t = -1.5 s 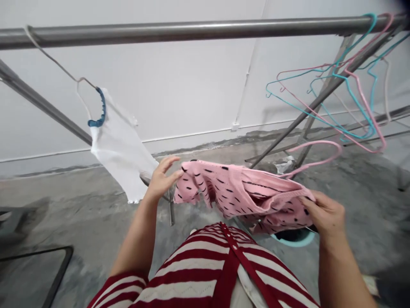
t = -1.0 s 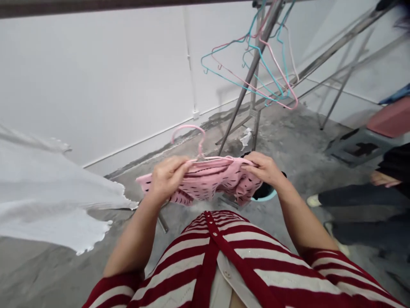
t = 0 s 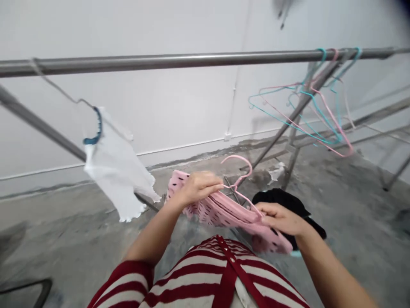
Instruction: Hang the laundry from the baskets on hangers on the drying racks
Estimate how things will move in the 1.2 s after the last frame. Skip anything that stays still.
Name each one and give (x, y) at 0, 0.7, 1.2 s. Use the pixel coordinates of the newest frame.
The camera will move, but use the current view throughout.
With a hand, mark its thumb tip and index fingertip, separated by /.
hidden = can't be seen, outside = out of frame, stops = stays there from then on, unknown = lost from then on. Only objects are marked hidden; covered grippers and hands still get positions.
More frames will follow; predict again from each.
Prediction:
pink sweater with black dashes: (224, 212) (169, 172) (160, 168)
pink hanger: (233, 189) (150, 96) (136, 106)
left hand: (220, 186)/(222, 189) (165, 219)/(170, 217) (165, 218)/(154, 203)
right hand: (261, 220)/(254, 217) (163, 135)/(173, 139) (139, 134)/(149, 138)

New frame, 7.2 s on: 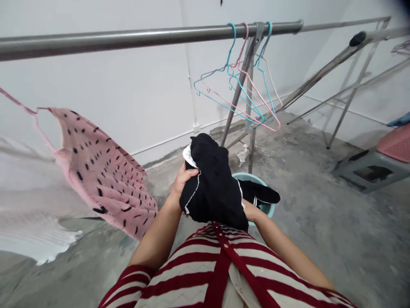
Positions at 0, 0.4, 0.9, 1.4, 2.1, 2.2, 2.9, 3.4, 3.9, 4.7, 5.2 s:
black top with white lace collar: (210, 181) (200, 169) (197, 181) (196, 190) (191, 187) (190, 184) (191, 189) (199, 195) (210, 194) (195, 191) (193, 207)
left hand: (198, 170)/(197, 156) (203, 173)/(200, 159) (180, 163)/(187, 161) (200, 179)/(199, 176) (180, 157)/(185, 156) (177, 155)/(182, 154) (170, 152)/(173, 158) (164, 170)/(166, 170) (204, 184)/(211, 182) (164, 177)/(165, 167) (171, 188)/(172, 182)

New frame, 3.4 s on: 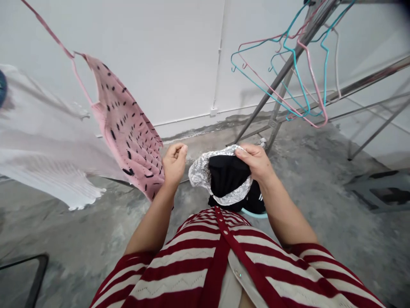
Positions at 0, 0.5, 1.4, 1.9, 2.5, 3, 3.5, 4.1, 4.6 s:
black top with white lace collar: (223, 178) (234, 180) (213, 174) (210, 188) (199, 195) (199, 170) (216, 163) (219, 174) (234, 166)
turquoise hanger: (283, 50) (283, 50) (283, 50) (283, 50) (286, 30) (265, 155) (252, 171) (242, 175) (275, 177)
left hand: (188, 146)/(188, 146) (228, 168)/(233, 168) (186, 153)/(187, 143) (192, 166)/(192, 159) (189, 170)/(190, 168) (191, 140)/(189, 140) (210, 141)/(211, 139) (228, 172)/(228, 170) (205, 142)/(207, 138)
right hand: (235, 150)/(238, 160) (245, 153)/(246, 160) (259, 170)/(246, 161) (247, 183)/(238, 168) (282, 55)/(284, 51) (267, 156)/(265, 151) (253, 171)/(248, 168) (238, 173)/(236, 173) (277, 176)/(274, 172)

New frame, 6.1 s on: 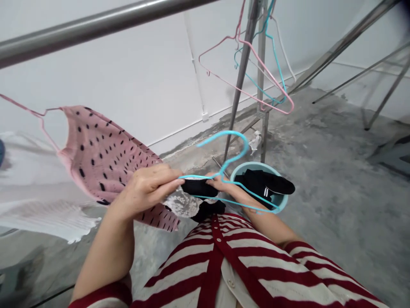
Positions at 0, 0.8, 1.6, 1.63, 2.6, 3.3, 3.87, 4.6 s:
black top with white lace collar: (195, 197) (208, 181) (208, 189) (209, 188) (201, 179) (203, 181) (208, 185) (216, 179)
turquoise hanger: (219, 180) (184, 171) (194, 170) (194, 169) (164, 159) (179, 161) (170, 165) (166, 160)
left hand: (178, 183)/(185, 180) (176, 176)/(181, 172) (190, 174)/(190, 171) (191, 174)/(191, 171) (162, 167)/(165, 169) (177, 169)/(180, 167) (167, 172)/(172, 168) (164, 167)/(168, 169)

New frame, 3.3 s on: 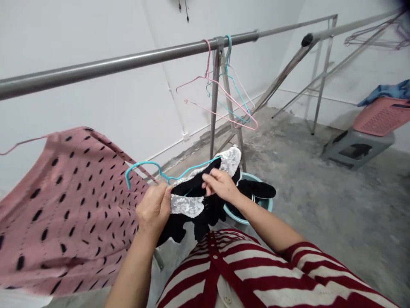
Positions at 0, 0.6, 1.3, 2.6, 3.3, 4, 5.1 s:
pink sweater with black dashes: (70, 214) (70, 214) (70, 214) (70, 214) (70, 214) (70, 214) (98, 219)
pink hanger: (8, 153) (8, 153) (8, 153) (8, 153) (8, 153) (8, 153) outside
black top with white lace collar: (195, 198) (201, 202) (208, 194) (212, 194) (203, 202) (144, 178) (153, 168)
turquoise hanger: (170, 181) (160, 187) (155, 183) (230, 144) (185, 158) (117, 117) (110, 122)
left hand: (170, 190)/(172, 187) (160, 194)/(164, 190) (156, 189)/(160, 191) (138, 192)/(141, 192) (169, 209)/(173, 203) (114, 269)/(114, 259) outside
right hand: (202, 177)/(205, 187) (241, 163)/(238, 172) (247, 165)/(244, 162) (258, 161)/(255, 161) (207, 184)/(211, 182) (119, 161)/(132, 154) (194, 181)/(197, 176)

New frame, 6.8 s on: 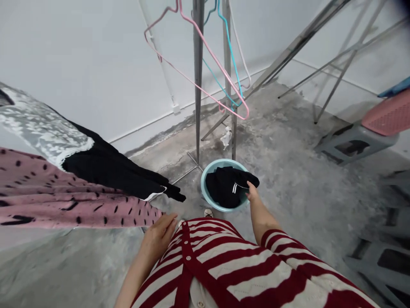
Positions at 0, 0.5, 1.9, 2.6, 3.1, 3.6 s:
pink sweater with black dashes: (58, 201) (58, 201) (58, 201) (5, 240) hidden hidden
black top with white lace collar: (86, 158) (86, 158) (97, 185) (81, 182) (74, 175) (25, 217)
left hand: (175, 221)/(178, 216) (178, 217)/(182, 212) outside outside outside outside
right hand: (249, 181)/(247, 182) (245, 162)/(246, 162) (219, 176)/(222, 167) unknown

